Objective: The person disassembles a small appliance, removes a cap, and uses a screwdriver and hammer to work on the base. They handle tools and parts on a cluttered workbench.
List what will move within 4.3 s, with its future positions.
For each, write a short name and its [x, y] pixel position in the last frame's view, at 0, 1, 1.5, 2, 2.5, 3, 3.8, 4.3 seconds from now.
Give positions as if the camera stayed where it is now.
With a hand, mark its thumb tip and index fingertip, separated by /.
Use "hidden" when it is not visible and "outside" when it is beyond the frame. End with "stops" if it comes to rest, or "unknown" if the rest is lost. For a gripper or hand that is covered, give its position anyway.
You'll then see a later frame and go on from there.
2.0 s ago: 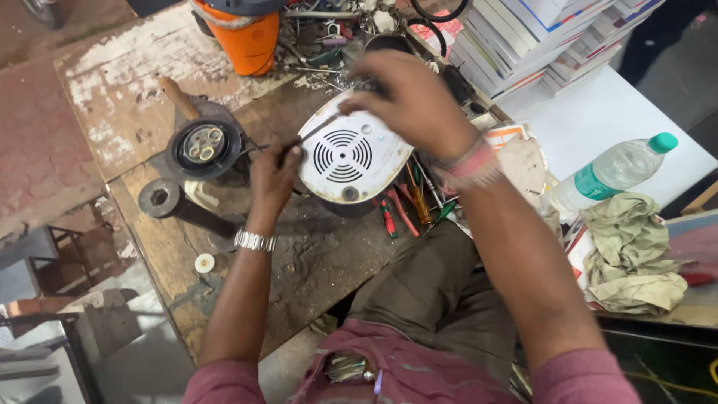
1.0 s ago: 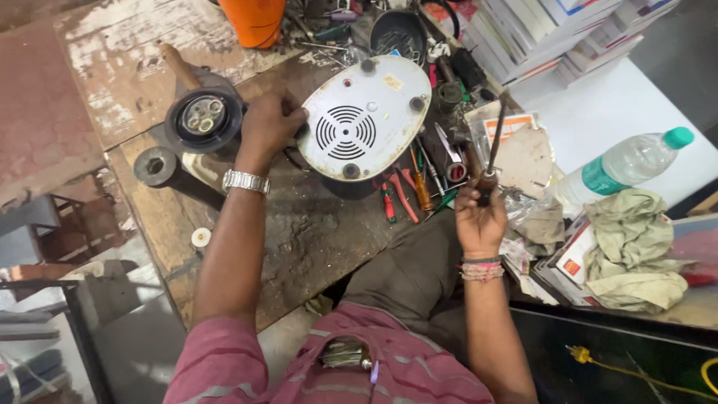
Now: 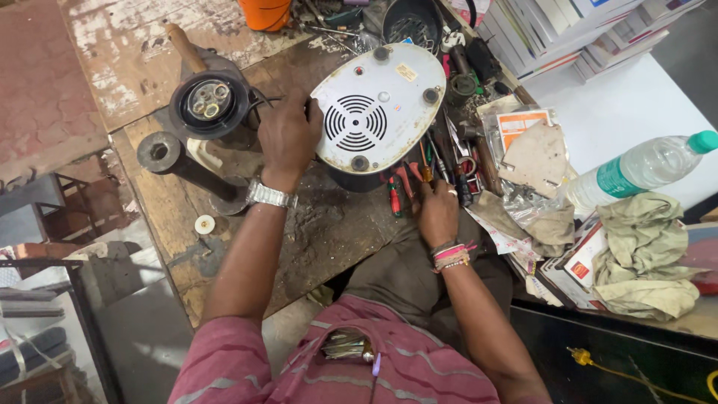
amber-handled screwdriver: [426, 171] [415, 115] [385, 105] [360, 100] [384, 94] [412, 107] [392, 98] [376, 97]
left hand: [316, 102]/[307, 105] [371, 188]/[391, 142] [371, 187]/[380, 161] [378, 178]/[386, 142] [381, 180]/[381, 159] [381, 192]/[384, 162] [388, 162]/[395, 133] [385, 152]/[387, 149]
right hand: [418, 203]/[424, 189] [472, 62]/[471, 8] [405, 64]/[402, 23] [362, 26]/[340, 41] [360, 10]/outside [354, 62]/[362, 107] [366, 47]/[337, 55] [351, 20]/[334, 26]

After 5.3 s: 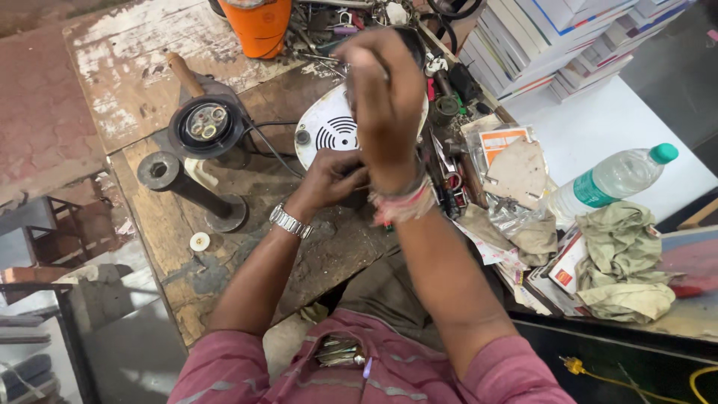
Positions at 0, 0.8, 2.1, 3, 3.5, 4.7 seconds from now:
amber-handled screwdriver: [369, 114] [384, 101] [366, 102] [358, 93] [367, 95] [357, 103]
left hand: [372, 168]/[373, 164] [372, 164]/[375, 160] [367, 164]/[369, 162] [370, 184]/[360, 170] [362, 184]/[358, 172] [366, 184]/[364, 169]
right hand: [346, 47]/[331, 51] [364, 56]/[339, 58] [364, 58]/[347, 90] [337, 20]/[329, 31] [354, 29]/[337, 33] [334, 33]/[318, 41]

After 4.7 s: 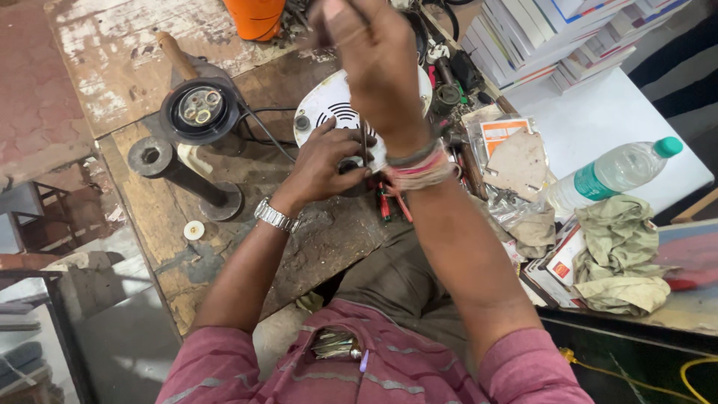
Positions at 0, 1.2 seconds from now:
amber-handled screwdriver: [360, 90] [340, 33]
right hand: [337, 14]/[319, 24] [320, 43]/[333, 18]

